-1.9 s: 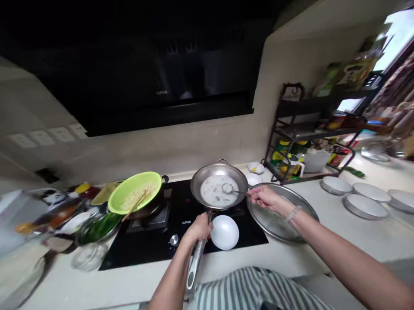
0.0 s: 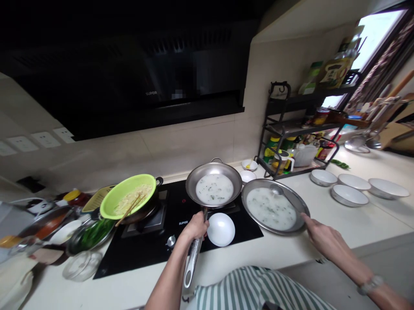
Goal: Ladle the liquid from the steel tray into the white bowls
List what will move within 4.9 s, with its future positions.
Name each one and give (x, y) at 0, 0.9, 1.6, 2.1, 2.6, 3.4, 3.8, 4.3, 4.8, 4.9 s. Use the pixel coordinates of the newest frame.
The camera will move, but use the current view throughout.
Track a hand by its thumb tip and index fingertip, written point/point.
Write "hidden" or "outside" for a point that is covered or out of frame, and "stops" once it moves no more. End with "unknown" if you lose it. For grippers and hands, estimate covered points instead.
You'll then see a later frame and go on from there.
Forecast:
steel ladle with dark handle: (289, 202) (288, 201) (288, 199) (282, 188) (243, 184) (244, 182) (245, 181) (246, 182) (245, 187) (246, 187)
left hand: (209, 223)/(208, 222) (208, 220)/(206, 222) (230, 207)/(227, 207) (196, 218)/(192, 221) (212, 223)/(208, 229) (208, 235)/(206, 232) (212, 234)/(208, 231) stops
right hand: (311, 228)/(299, 216) (302, 213)/(297, 208) (304, 208)/(298, 204) (298, 199)/(290, 194) (255, 191)/(248, 187) unknown

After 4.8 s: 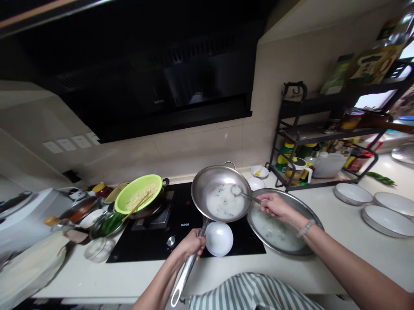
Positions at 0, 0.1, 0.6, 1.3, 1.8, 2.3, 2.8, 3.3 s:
steel ladle with dark handle: (248, 196) (249, 197) (258, 201) (293, 211) (285, 208) (269, 207) (253, 207) (268, 205)
right hand: (262, 203)/(256, 198) (263, 203)/(257, 198) (276, 211)/(268, 205) (317, 238)/(306, 224) (304, 227)/(294, 220) unknown

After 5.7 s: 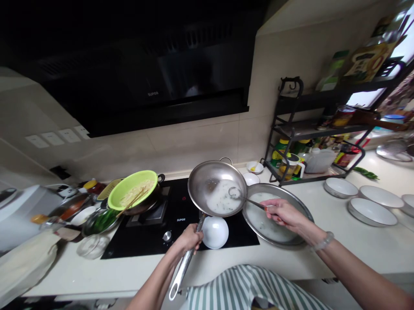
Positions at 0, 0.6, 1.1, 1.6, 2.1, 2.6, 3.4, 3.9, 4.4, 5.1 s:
steel ladle with dark handle: (250, 201) (283, 209) (278, 204) (244, 199) (246, 200) (248, 200) (286, 209) (288, 210) (247, 193) (247, 199)
right hand: (266, 210)/(260, 204) (301, 224)/(292, 217) (297, 226)/(288, 216) (256, 209)/(248, 205) (258, 209)/(254, 204) (263, 209)/(257, 204) (303, 225)/(295, 219) (304, 228)/(295, 220) (259, 207)/(252, 203) (260, 208)/(255, 202)

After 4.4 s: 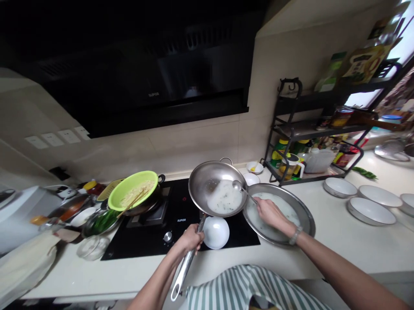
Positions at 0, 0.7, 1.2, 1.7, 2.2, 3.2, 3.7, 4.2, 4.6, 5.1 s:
steel ladle with dark handle: (247, 193) (247, 199) (249, 200) (258, 201) (288, 207) (248, 194) (247, 199) (249, 202) (251, 204) (283, 208)
right hand: (260, 207)/(252, 203) (260, 207)/(256, 202) (263, 209)/(258, 204) (275, 212)/(268, 205) (307, 230)/(298, 220) (260, 207)/(253, 202) (259, 208)/(253, 202) (262, 211)/(257, 205) (268, 214)/(262, 207) (300, 223)/(290, 216)

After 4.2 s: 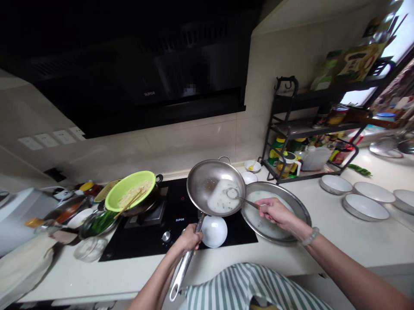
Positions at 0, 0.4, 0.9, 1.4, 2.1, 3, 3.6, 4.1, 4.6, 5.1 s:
steel ladle with dark handle: (246, 201) (249, 203) (280, 206) (288, 204) (247, 192) (248, 200) (257, 203) (285, 206) (277, 200) (244, 197)
right hand: (259, 209)/(254, 203) (265, 212)/(259, 205) (297, 220)/(287, 214) (305, 229)/(297, 219) (260, 209)/(251, 202) (261, 210)/(256, 204) (273, 214)/(267, 207) (305, 229)/(296, 219) (294, 220)/(286, 211) (255, 209)/(247, 203)

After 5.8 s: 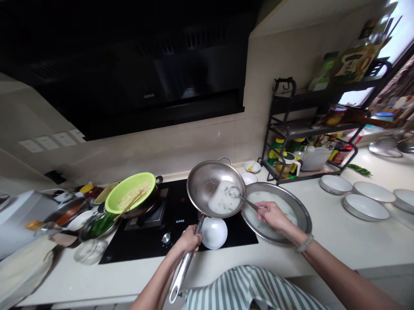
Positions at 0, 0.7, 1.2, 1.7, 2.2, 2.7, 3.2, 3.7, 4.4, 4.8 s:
steel ladle with dark handle: (246, 201) (248, 205) (276, 206) (292, 202) (265, 200) (242, 199) (245, 201) (246, 202) (249, 204) (249, 204)
right hand: (258, 211)/(253, 205) (261, 215)/(256, 208) (294, 219)/(286, 212) (313, 238)/(302, 220) (279, 215)/(273, 209) (253, 207)/(247, 204) (258, 211)/(253, 204) (260, 212)/(255, 206) (262, 212)/(257, 207) (264, 214)/(258, 208)

